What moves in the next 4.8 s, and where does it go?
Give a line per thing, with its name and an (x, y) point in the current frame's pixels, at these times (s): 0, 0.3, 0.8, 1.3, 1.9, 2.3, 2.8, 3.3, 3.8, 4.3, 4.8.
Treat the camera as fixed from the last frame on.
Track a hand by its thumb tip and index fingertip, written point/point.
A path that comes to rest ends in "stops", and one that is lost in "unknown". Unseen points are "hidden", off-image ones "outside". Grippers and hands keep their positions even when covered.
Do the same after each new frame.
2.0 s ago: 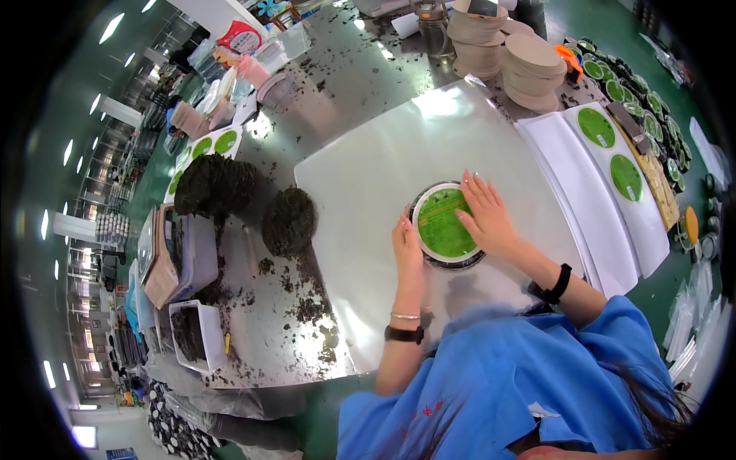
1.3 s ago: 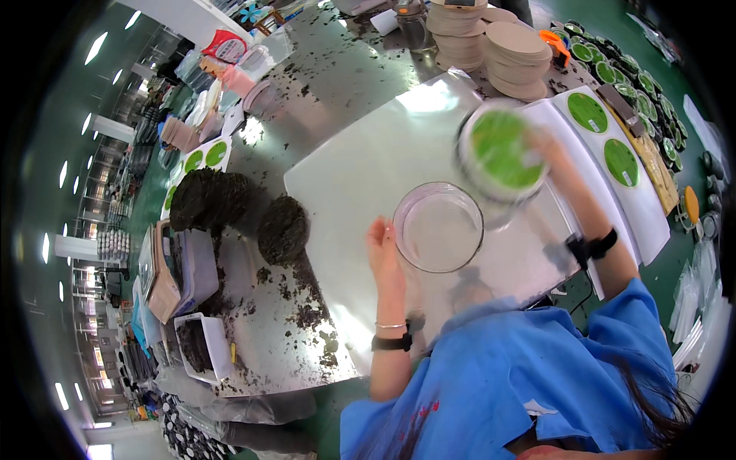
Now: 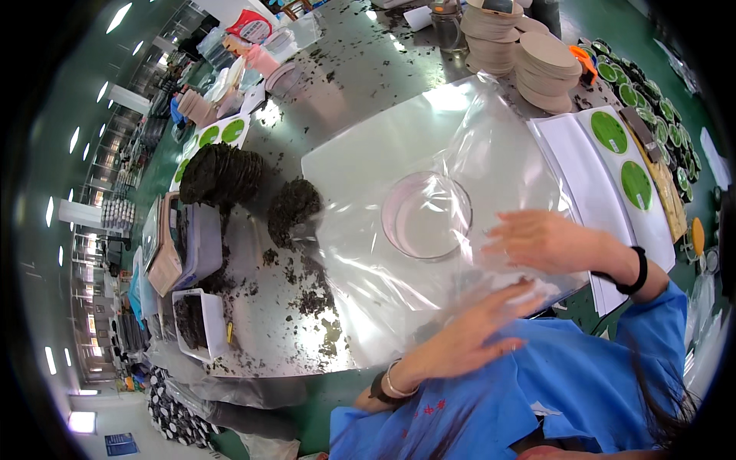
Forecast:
round cardboard disc: (549, 52) (549, 52) (544, 51) (402, 200) hidden hidden hidden (460, 229) hidden hidden hidden
dark dried seaweed piece: (294, 212) (294, 212) (290, 205) (283, 204) (415, 210) (417, 212) (436, 217) (432, 221) hidden hidden hidden
round dried seaweed cake: hidden hidden hidden hidden (290, 209) (290, 209) (290, 207) (373, 168) (437, 215) stops
left hand: (513, 324)/(524, 276) (453, 295)/(430, 265) (309, 223)/(290, 211) (273, 216)/(252, 210) (417, 249)/(405, 238) (420, 241)/(413, 226) (314, 221)/(303, 206) (345, 194)/(350, 180) (436, 263)/(441, 229) (462, 246)/(471, 197) (454, 255)/(462, 203)
right hand: (512, 258)/(499, 251) (537, 208)/(526, 195) (560, 67)/(560, 58) (467, 209)/(458, 206) (455, 217)/(451, 198) (444, 223)/(440, 208) (470, 229)/(457, 213) (436, 179)/(450, 107) (492, 222)/(470, 203) (489, 233)/(476, 221) (471, 238)/(478, 235)

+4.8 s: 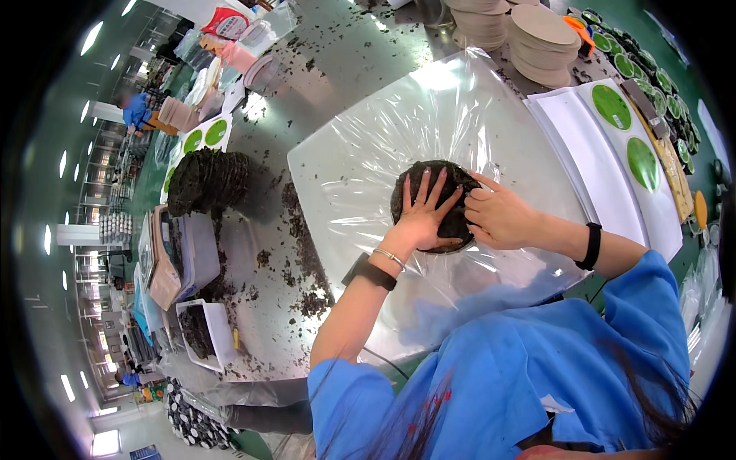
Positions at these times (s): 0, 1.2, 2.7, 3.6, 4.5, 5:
clear plastic wrapping sheet: (435, 207) (418, 179) (448, 208) (449, 202) (449, 226) (447, 211)
round dried seaweed cake: (436, 206) (435, 209) (440, 212) (454, 209) (444, 213) (445, 213)
round green label: (643, 163) (643, 163) (643, 163) (644, 163) (466, 177) (447, 204)
left hand: (455, 243)/(460, 188) (395, 235)/(366, 229) (445, 213)/(449, 194) (449, 207)/(451, 206) (449, 198)/(435, 190) (457, 200)/(435, 177)
right hand: (472, 227)/(479, 223) (437, 234)/(453, 235) (465, 236)/(464, 222) (629, 181)/(630, 173) (493, 215)/(469, 200) (440, 201)/(429, 167)

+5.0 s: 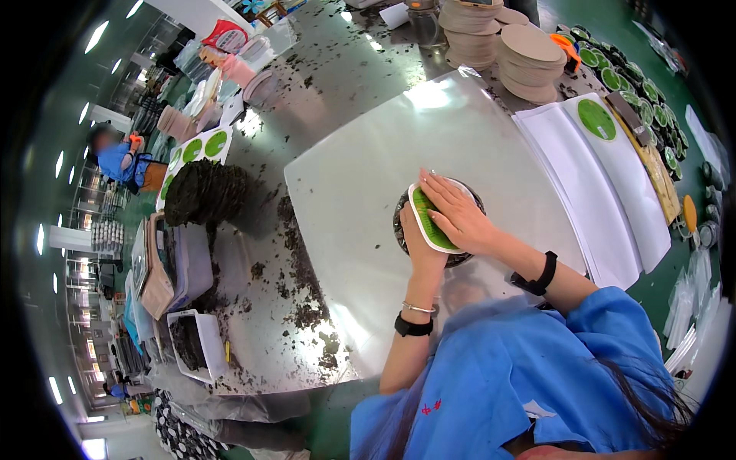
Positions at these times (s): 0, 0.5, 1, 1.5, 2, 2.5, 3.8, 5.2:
round metal ring mold: (439, 225) (439, 225) (439, 225) (439, 225) (441, 224) (480, 264) (408, 222) (408, 222)
clear plastic wrapping sheet: (440, 224) (441, 222) (444, 219) (447, 212) hidden hidden (420, 217) (420, 217)
stack of dried seaweed cakes: (207, 193) (207, 193) (207, 193) (207, 193) (207, 193) (207, 193) (198, 201) (239, 259)
left hand: (450, 213)/(429, 191) (404, 215)/(393, 205) (396, 218)/(406, 208) (393, 224)/(404, 215) (453, 251)/(424, 230) (485, 305)/(475, 295) (231, 224)/(206, 209) (225, 283)/(228, 244)
right hand: (433, 214)/(424, 182) (423, 239)/(419, 198) (460, 194)/(460, 170) (472, 194)/(463, 164) (572, 204)/(549, 170) (534, 268)/(531, 266) (535, 63)/(529, 47) (545, 56)/(541, 50)

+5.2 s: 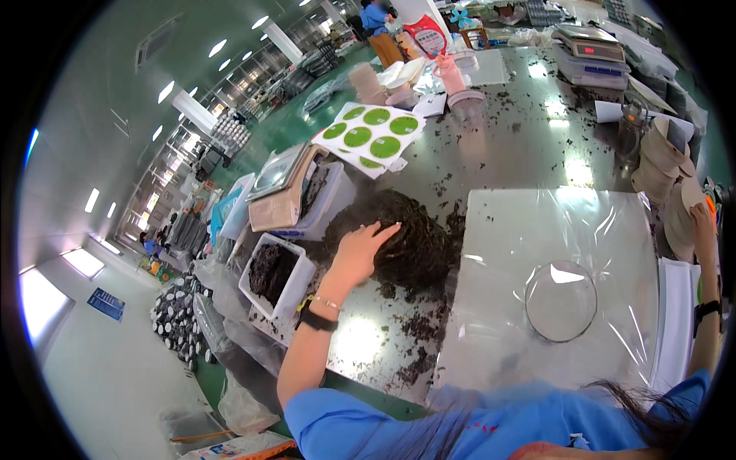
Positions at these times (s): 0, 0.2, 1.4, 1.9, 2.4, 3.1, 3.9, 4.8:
round cardboard disc: (693, 199) (683, 189) (608, 335) (608, 335) (608, 335) (608, 335) hidden hidden
stack of dried seaweed cakes: (389, 238) (390, 251) stops
dark dried seaweed piece: hidden hidden (564, 260) (566, 288) (549, 293) (578, 309) hidden hidden
round dried seaweed cake: hidden hidden (393, 250) (393, 250) (393, 250) (381, 252) (594, 310) (592, 314)
left hand: (368, 251)/(398, 221) (374, 276)/(397, 243) (540, 272)/(560, 253) (550, 321)/(549, 303) (540, 320)/(550, 299) (358, 257)/(358, 230) (565, 315)/(561, 299) (583, 348)/(607, 311)
right hand: (697, 217)/(696, 210) (686, 208)/(685, 199) (594, 261)/(586, 247) (571, 269)/(575, 245) (556, 323)/(564, 298) (589, 335)/(596, 304) (586, 334)/(594, 324) (598, 348)/(603, 338)

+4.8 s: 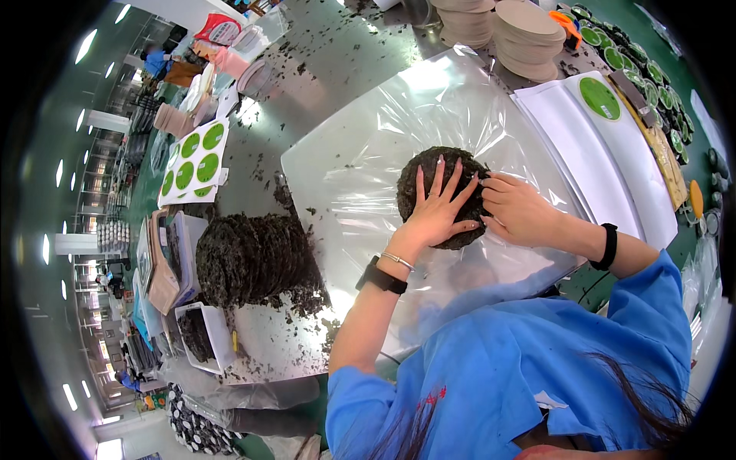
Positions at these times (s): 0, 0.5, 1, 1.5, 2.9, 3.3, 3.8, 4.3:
clear plastic wrapping sheet: (431, 201) (431, 201) (435, 202) (427, 172) (462, 205) (457, 205) (454, 201) (449, 206)
round dried seaweed cake: (446, 198) (444, 199) (448, 201) (451, 203) (453, 205) (455, 206) (457, 204) (461, 202)
left hand: (475, 227)/(476, 178) (462, 226)/(465, 181) (433, 222)/(429, 194) (438, 260)/(408, 229) (449, 205)/(456, 196) (450, 206)/(442, 185) (455, 200)/(453, 190) (453, 202)/(451, 194)
right hand: (487, 222)/(488, 208) (493, 257)/(474, 237) (501, 278)/(492, 236) (448, 222)/(465, 226) (468, 218)/(470, 193) (458, 207)/(449, 191) (519, 178)/(519, 148) (587, 117)/(588, 112)

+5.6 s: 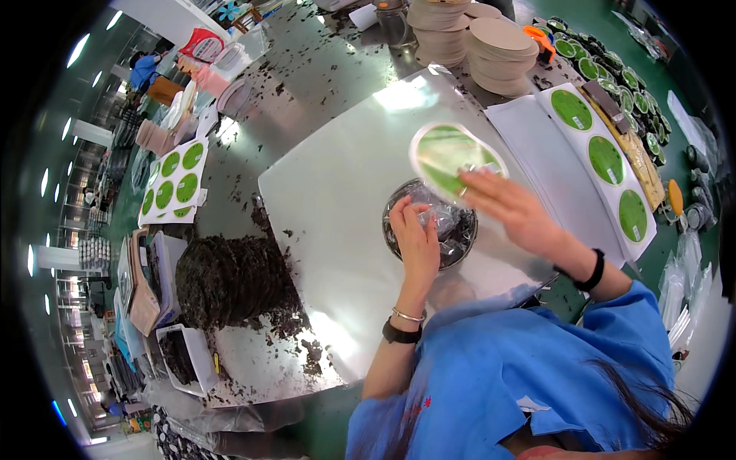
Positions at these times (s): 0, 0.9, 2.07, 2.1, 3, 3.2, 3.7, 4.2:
round metal ring mold: (430, 225) (430, 225) hidden hidden (439, 239) (469, 272) (405, 226) (405, 226)
clear plastic wrapping sheet: hidden hidden hidden hidden hidden (424, 217) (427, 229) (400, 220)
round green label: (458, 163) (427, 219) (439, 227) (439, 225) hidden hidden hidden hidden
left hand: (432, 218)/(423, 206) (391, 224)/(378, 204) (387, 243)/(393, 228) (383, 240)/(387, 226) (453, 283)/(444, 275) (459, 329)/(447, 316) (479, 314)/(483, 276) (425, 288)/(397, 254)
right hand: (494, 209)/(468, 190) (416, 235)/(402, 200) (444, 217)/(443, 175) (448, 214)/(448, 175) (516, 294)/(489, 259) (507, 283)/(489, 263) (454, 225)/(441, 215) (490, 98)/(481, 79)

